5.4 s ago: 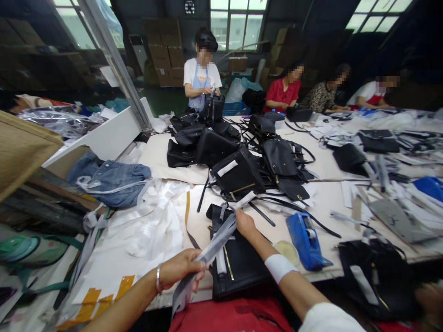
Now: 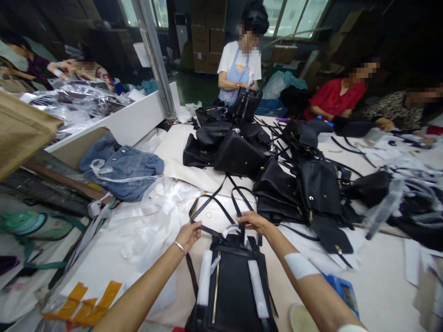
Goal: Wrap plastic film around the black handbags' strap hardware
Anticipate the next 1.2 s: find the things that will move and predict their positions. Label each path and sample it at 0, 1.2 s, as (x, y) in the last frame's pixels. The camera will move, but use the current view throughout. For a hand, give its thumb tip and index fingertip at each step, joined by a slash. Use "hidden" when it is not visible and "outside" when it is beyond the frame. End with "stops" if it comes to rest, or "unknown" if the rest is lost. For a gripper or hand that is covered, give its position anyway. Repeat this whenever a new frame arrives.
black handbag with gold zipper: (232, 290) (236, 303)
left hand: (203, 223)/(201, 226) (243, 248)/(246, 247)
right hand: (237, 219)/(238, 216) (282, 166)/(280, 166)

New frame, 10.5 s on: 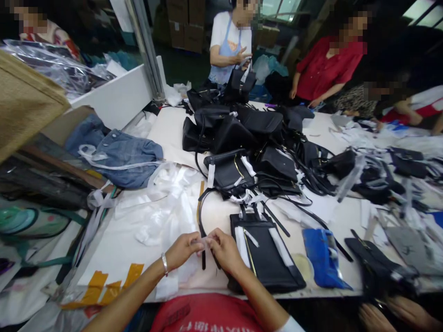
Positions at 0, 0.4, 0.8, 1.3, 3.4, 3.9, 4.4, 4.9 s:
black handbag with gold zipper: (263, 254) (263, 254) (261, 250) (257, 246) (261, 245) (260, 248) (265, 251) (261, 254)
clear plastic film sleeve: (204, 243) (199, 235) (182, 246) (186, 242) (169, 236) (175, 239) hidden hidden
left hand: (203, 246)/(202, 250) (204, 235)/(202, 237) (184, 235)/(183, 241) (189, 236)/(191, 239) (174, 230)/(172, 236) (181, 229)/(180, 234) (213, 238)/(209, 243) (217, 233)/(217, 235)
right hand: (210, 240)/(210, 242) (206, 226)/(209, 232) (204, 235)/(206, 232) (215, 205)/(216, 209) (201, 230)/(204, 227) (203, 282)/(205, 279) (234, 280)/(232, 280) (226, 243)/(233, 250)

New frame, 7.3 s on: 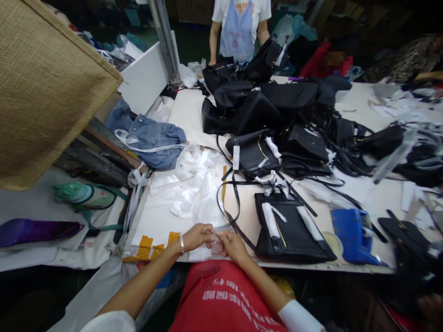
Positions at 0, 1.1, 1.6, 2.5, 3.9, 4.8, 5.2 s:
black handbag with gold zipper: (291, 229) (287, 222) (286, 222) (286, 220) (292, 218) (291, 223) (291, 223)
clear plastic film sleeve: (215, 242) (209, 229) (211, 226) (212, 225) (235, 223) (222, 222) (218, 221)
left hand: (217, 239)/(215, 240) (213, 223)/(212, 225) (214, 223)/(213, 225) (216, 216)/(214, 220) (238, 219)/(240, 222) (221, 223)/(221, 223) (219, 219)/(221, 221)
right hand: (221, 232)/(220, 243) (226, 210)/(226, 212) (224, 211)/(224, 212) (225, 204)/(224, 206) (243, 220)/(241, 217) (226, 222)/(230, 219) (225, 215)/(229, 215)

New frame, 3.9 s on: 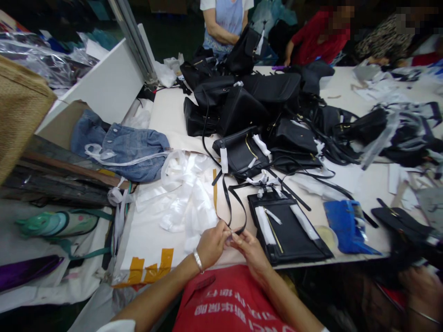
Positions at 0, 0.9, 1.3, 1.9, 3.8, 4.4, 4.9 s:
black handbag with gold zipper: (286, 229) (286, 229) (286, 228) (294, 239) (378, 276) (315, 277) (328, 284)
clear plastic film sleeve: (227, 240) (216, 234) (211, 233) (217, 227) outside outside outside
left hand: (230, 234)/(232, 237) (214, 235)/(215, 236) (212, 231)/(214, 233) (220, 217)/(220, 214) outside (219, 305)/(217, 303) (235, 301)/(228, 298)
right hand: (235, 236)/(233, 231) (220, 233)/(224, 228) (218, 226)/(223, 224) (227, 222)/(225, 217) (275, 270)/(262, 269) (256, 241)/(249, 230) (243, 277)/(238, 267)

